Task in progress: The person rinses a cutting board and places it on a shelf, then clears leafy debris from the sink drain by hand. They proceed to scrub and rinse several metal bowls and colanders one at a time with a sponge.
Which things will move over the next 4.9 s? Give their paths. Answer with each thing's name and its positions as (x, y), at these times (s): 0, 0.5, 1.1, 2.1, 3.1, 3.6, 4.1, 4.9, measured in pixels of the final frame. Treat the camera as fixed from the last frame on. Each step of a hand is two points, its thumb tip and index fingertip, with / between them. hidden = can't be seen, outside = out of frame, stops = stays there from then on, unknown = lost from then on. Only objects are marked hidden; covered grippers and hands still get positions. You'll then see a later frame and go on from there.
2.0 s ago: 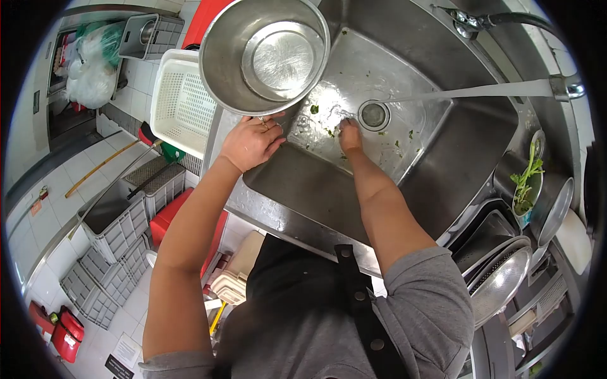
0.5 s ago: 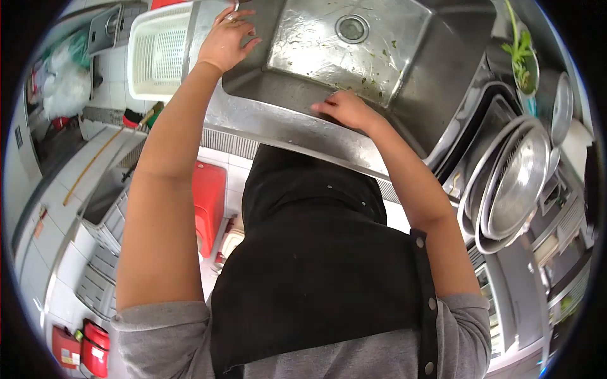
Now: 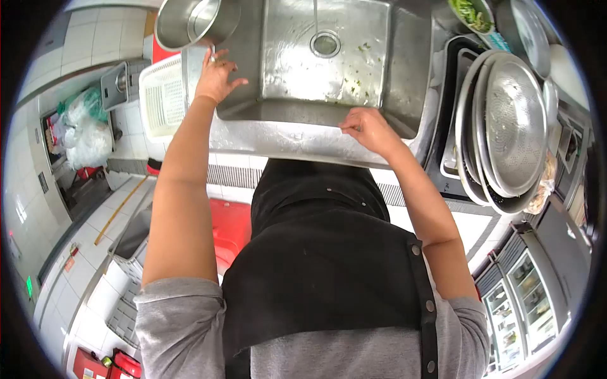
small steel cup with handle: (467, 15) (467, 15) (467, 15) (467, 15) (346, 123) (396, 200) (408, 225) (397, 313)
bunch of green vegetable scraps: (470, 12) (470, 12) (470, 12) (470, 12) (343, 122) (396, 199) (409, 225) (397, 311)
left hand: (243, 79)/(233, 71) (248, 96)/(236, 102) (244, 94)/(234, 103) (176, 35)/(185, 42) (272, 32)/(288, 40) outside outside (368, 190)/(362, 182)

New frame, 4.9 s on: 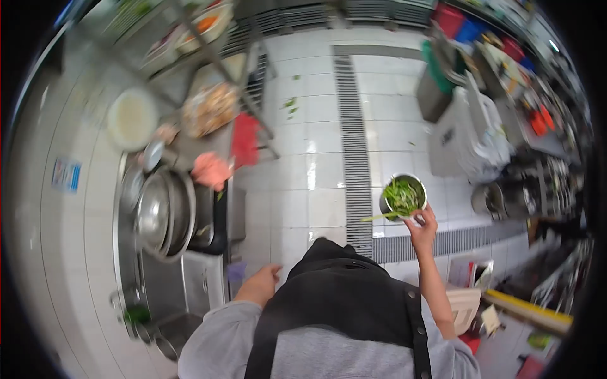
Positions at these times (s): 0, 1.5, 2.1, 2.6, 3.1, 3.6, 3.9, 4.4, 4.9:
small steel cup with handle: (403, 197) (466, 55) (461, 80) (464, 32) (301, 146) (174, 253) (119, 236) (139, 245) (132, 235)
bunch of green vegetable scraps: (402, 196) (456, 58) hidden hidden hidden hidden hidden hidden hidden
left hand: (285, 264)/(281, 270) (349, 99)/(347, 104) (355, 102)/(349, 108) (346, 163)/(344, 166) (377, 243)/(382, 244) (360, 259)/(364, 257) (322, 303)/(324, 301) (207, 347)/(206, 347) (140, 303)/(135, 305)
right hand: (405, 219)/(412, 213) (472, 57)/(466, 57) (468, 81)/(459, 81) (470, 38)/(466, 40) (311, 136)/(313, 131) (174, 233)/(163, 225) (116, 237)/(116, 227) (134, 254)/(134, 247) (130, 257)/(117, 253)

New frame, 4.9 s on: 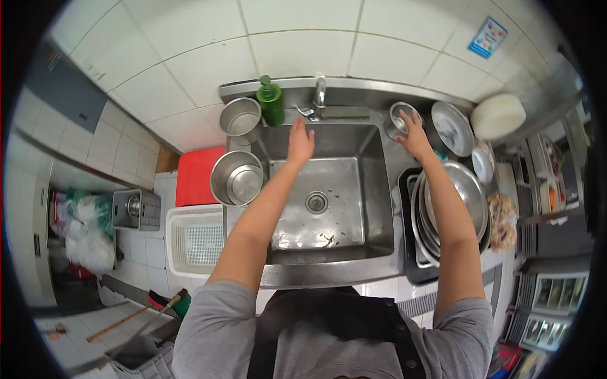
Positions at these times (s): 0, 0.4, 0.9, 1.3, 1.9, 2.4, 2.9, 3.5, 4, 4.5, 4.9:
fine-holed steel colander: (460, 204) (460, 204) (451, 205) (463, 195) (322, 164) (322, 157) (328, 155) (330, 183) (325, 200) (323, 186) (338, 195)
soapy blue-white sponge: hidden hidden hidden hidden hidden hidden (477, 170) (434, 161) (300, 214) (302, 205) (311, 200)
left hand: (310, 133)/(301, 118) (309, 129)/(302, 112) (328, 142)/(328, 147) (377, 166)/(380, 169) (303, 148)/(305, 141) (298, 168)/(308, 143) (304, 162)/(314, 138) (303, 201)/(303, 198) (300, 226)/(295, 211) (294, 219)/(292, 201) (308, 219)/(308, 206)
right hand: (399, 140)/(403, 113) (478, 230)/(495, 225) (483, 221)/(490, 219) (502, 198)/(509, 191) (481, 171)/(482, 170) (485, 189)/(483, 189) (470, 176)/(472, 170) (442, 177)/(435, 151) (307, 230)/(303, 207) (322, 211)/(318, 201) (316, 220)/(312, 198)

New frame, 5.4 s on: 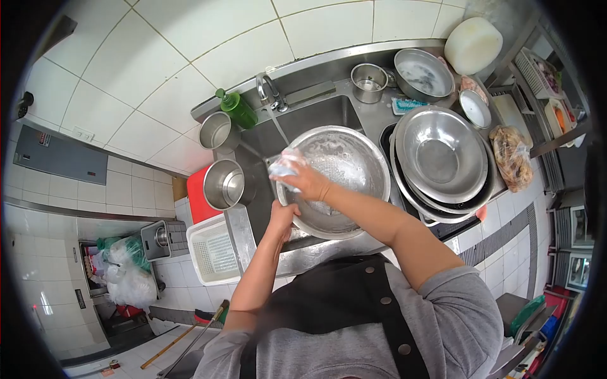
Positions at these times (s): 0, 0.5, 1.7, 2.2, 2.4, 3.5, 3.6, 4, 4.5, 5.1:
fine-holed steel colander: (333, 181) (300, 165) (319, 176) (311, 168) (323, 184) (321, 178) (317, 181) (328, 196) stops
wide steel mixing bowl: (441, 154) (441, 154) (441, 154) (441, 154) (441, 154) (441, 154) (441, 154) (440, 157) (434, 156) (399, 136)
soapy blue-white sponge: (284, 166) (309, 210) (308, 173) (316, 164) (349, 122) (357, 207) (365, 204) (490, 160) (479, 157) (448, 102)
left hand: (298, 211)/(296, 202) (272, 187)/(271, 182) (277, 170)/(292, 170) (268, 172)/(281, 169) (282, 178)/(296, 179) (333, 193)/(332, 184) (331, 199)/(332, 192) (354, 153)/(346, 145) (410, 135)/(402, 117) (362, 160)/(360, 146)
right hand: (297, 181)/(277, 168) (311, 217)/(298, 203) (303, 197)/(297, 180) (310, 170)/(309, 160) (337, 130)/(341, 124) (353, 214)/(355, 206) (362, 214)/(365, 205) (485, 158)/(493, 144) (474, 152)/(484, 147) (438, 114)/(444, 88)

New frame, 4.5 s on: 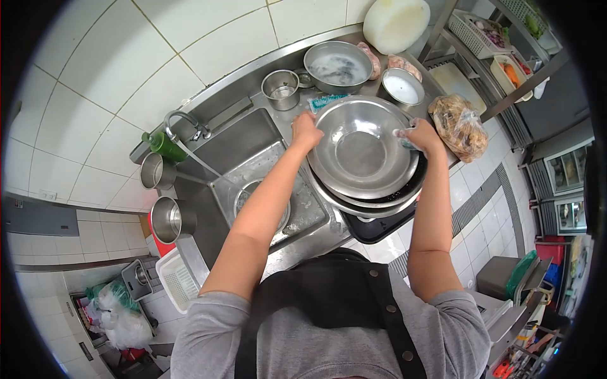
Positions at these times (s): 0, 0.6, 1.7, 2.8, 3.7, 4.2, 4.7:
wide steel mixing bowl: (362, 147) (308, 139) (256, 200) (241, 200) (232, 205) (248, 193) (260, 208)
soapy blue-white sponge: (407, 138) (333, 93) (214, 182) (223, 182) (237, 192) (279, 230) (381, 173)
left hand: (323, 135)/(312, 118) (260, 178)/(257, 163) (222, 239)/(216, 228) (207, 217)/(217, 214) (185, 221)/(201, 210) (247, 208)/(242, 203) (276, 223)/(274, 214)
right hand: (398, 134)/(412, 125) (324, 110)/(324, 80) (218, 202)/(203, 181) (222, 190)/(216, 173) (235, 192)/(234, 180) (274, 230)/(275, 221) (369, 165)/(381, 165)

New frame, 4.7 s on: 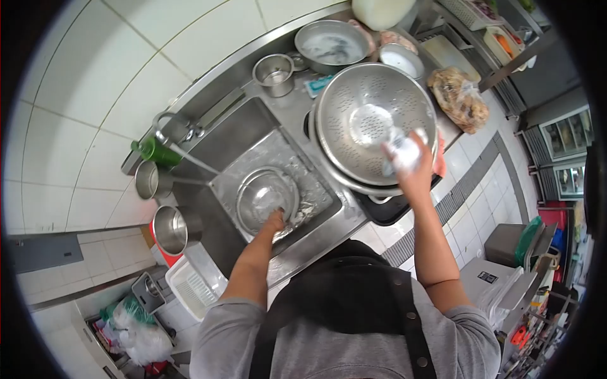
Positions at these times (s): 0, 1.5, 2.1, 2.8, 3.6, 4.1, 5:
large perforated steel colander: (376, 124) (248, 181) (233, 187) (247, 213) (208, 212) (251, 204) (240, 204)
soapy blue-white sponge: (402, 153) (394, 61) (283, 133) (212, 195) (241, 229) (219, 168) (217, 223)
left hand: (284, 215)/(281, 206) (212, 191)/(210, 197) (201, 190)/(195, 198) (208, 241)/(199, 242) (187, 242)/(185, 251) (214, 242)/(207, 247) (208, 236)/(202, 241)
right hand: (389, 146)/(400, 145) (395, 73)/(395, 70) (288, 132)/(280, 115) (213, 202)/(204, 178) (249, 220)/(231, 204) (226, 186)/(208, 170) (220, 236)/(210, 211)

